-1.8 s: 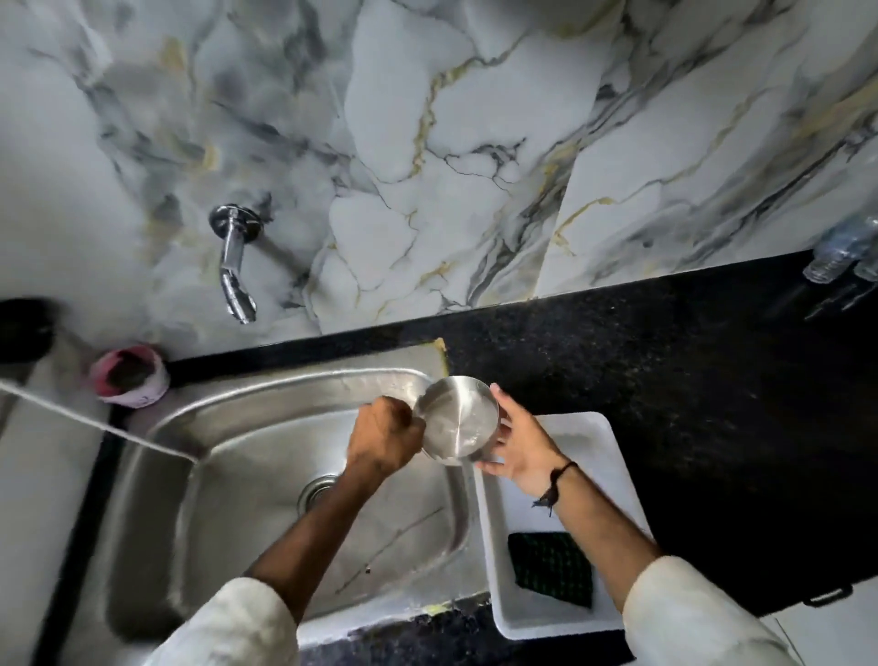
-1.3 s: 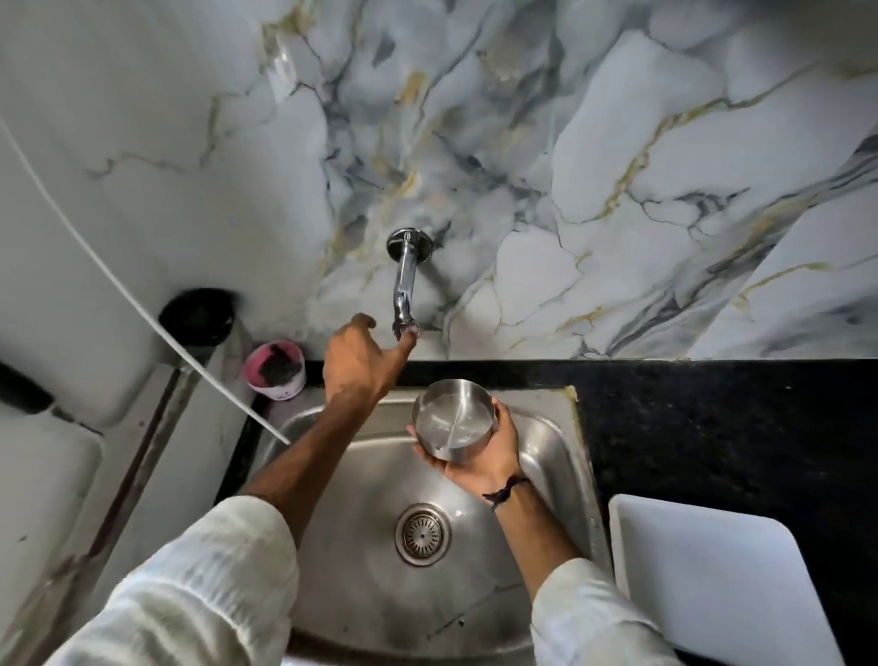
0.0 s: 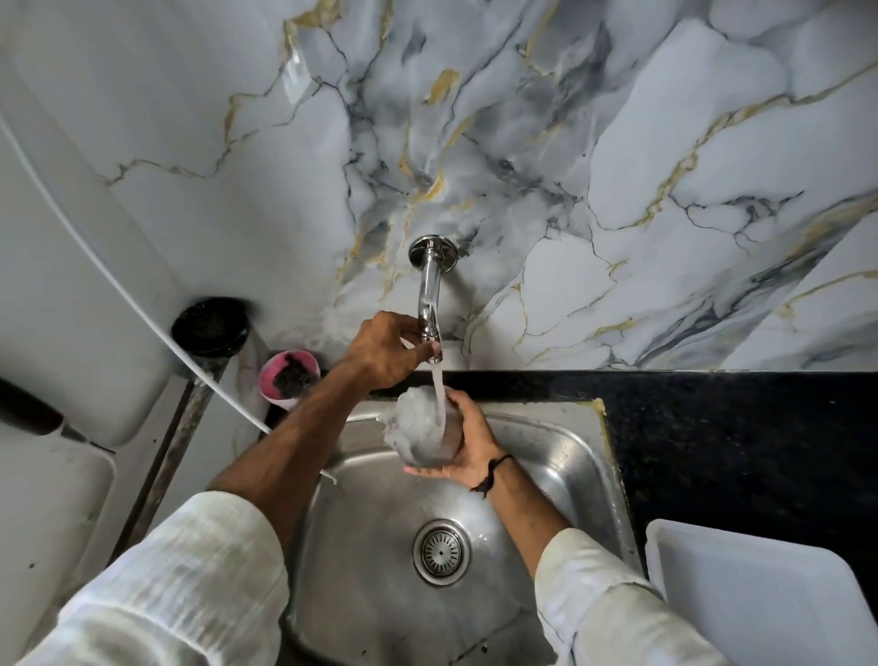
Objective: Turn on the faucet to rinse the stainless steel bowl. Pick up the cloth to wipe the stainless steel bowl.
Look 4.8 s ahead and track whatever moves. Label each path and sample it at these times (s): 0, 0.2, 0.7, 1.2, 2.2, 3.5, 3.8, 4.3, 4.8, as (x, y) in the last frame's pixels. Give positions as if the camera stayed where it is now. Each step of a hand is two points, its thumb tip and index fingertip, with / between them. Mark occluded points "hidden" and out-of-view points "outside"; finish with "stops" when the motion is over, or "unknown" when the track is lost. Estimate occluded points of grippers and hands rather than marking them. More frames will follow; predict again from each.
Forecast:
stainless steel bowl: (428, 426) (438, 430) (432, 440) (439, 434) (514, 526) (555, 594) (518, 577) (502, 558) (503, 547)
green checked cloth: hidden hidden hidden hidden hidden (582, 563) (542, 598) (523, 607) (524, 591)
left hand: (437, 345)/(432, 342) (437, 346)/(432, 344) (439, 344)/(432, 342) (443, 345)/(430, 343) (546, 555)/(515, 499) (543, 549)/(588, 574) (508, 540)/(547, 552) (488, 523)/(531, 536) (485, 510)/(526, 522)
right hand: (436, 389)/(414, 413) (437, 387)/(432, 405) (403, 431)/(439, 402) (454, 393)/(426, 425) (563, 448)/(559, 464) (589, 577)/(594, 551) (542, 609)/(557, 600) (528, 598)/(530, 588) (539, 583)/(529, 578)

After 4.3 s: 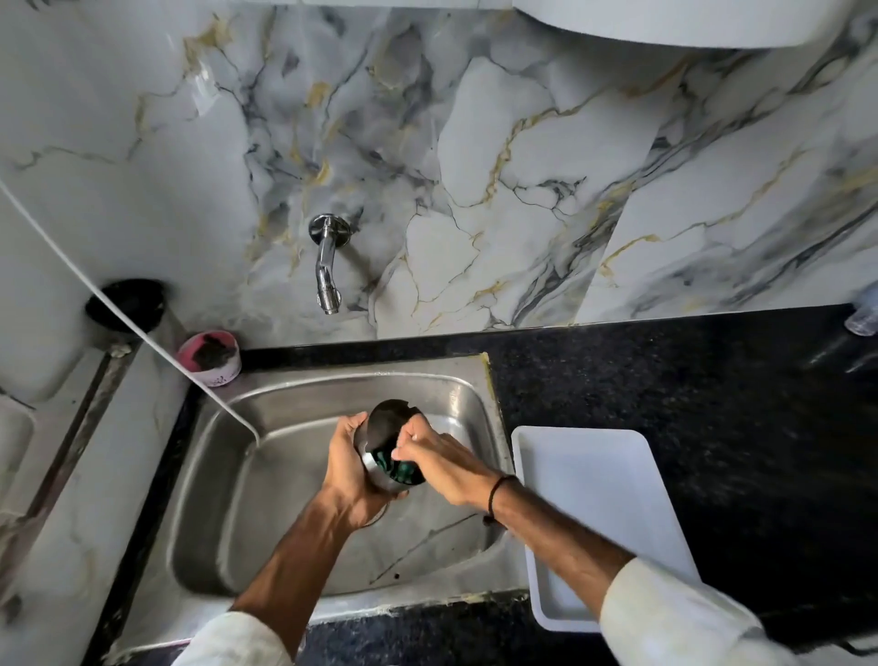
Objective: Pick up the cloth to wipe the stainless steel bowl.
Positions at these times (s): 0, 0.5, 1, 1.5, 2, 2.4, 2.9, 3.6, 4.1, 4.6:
stainless steel bowl: (387, 444) (386, 433) (398, 440) (402, 438) (406, 428) (397, 417) (387, 406) (399, 413) (420, 398) (411, 425)
green checked cloth: (397, 463) (395, 449) (402, 417) (408, 412) (415, 407) (449, 400) (437, 389) (440, 402) (445, 408) (443, 432)
left hand: (374, 417)/(410, 427) (370, 406)/(404, 416) (378, 407)/(416, 417) (385, 407)/(421, 411) (390, 397)/(428, 403) (373, 388)/(400, 411) (366, 388)/(396, 403) (380, 400)/(406, 416) (404, 393)/(396, 421) (380, 410)/(379, 430)
right hand: (396, 449)/(402, 450) (402, 435)/(398, 439) (390, 402)/(411, 384) (429, 371)/(407, 394) (432, 357)/(407, 384) (442, 392)/(447, 383) (416, 407)/(423, 368) (440, 378)/(434, 368) (463, 369)/(439, 381) (466, 378)/(432, 402)

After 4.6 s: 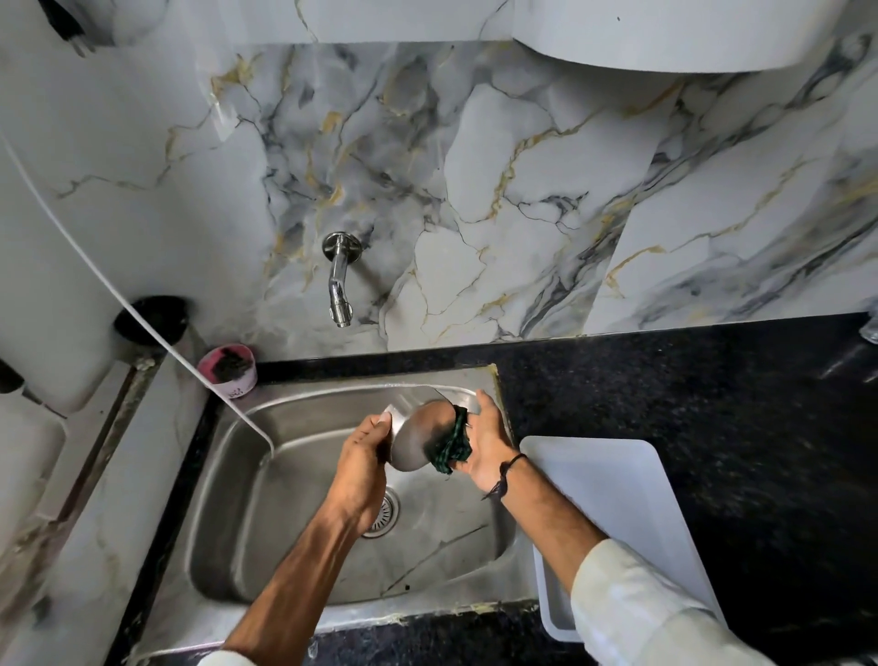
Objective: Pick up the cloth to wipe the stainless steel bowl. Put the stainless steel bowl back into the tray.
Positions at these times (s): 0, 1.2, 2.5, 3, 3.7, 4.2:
stainless steel bowl: (420, 433) (395, 443) (416, 455) (486, 471) (587, 486) (599, 484)
green checked cloth: (451, 441) (406, 404) (447, 428) (523, 470) (652, 523) (620, 568)
left hand: (390, 418)/(389, 437) (372, 434)/(398, 418) (394, 431)/(399, 449) (473, 463)/(462, 449) (558, 483)/(548, 476) (607, 551)/(594, 527)
right hand: (474, 387)/(441, 411) (401, 431)/(402, 396) (439, 394)/(432, 410) (517, 477)/(507, 454) (659, 519)/(655, 508) (631, 564)/(620, 536)

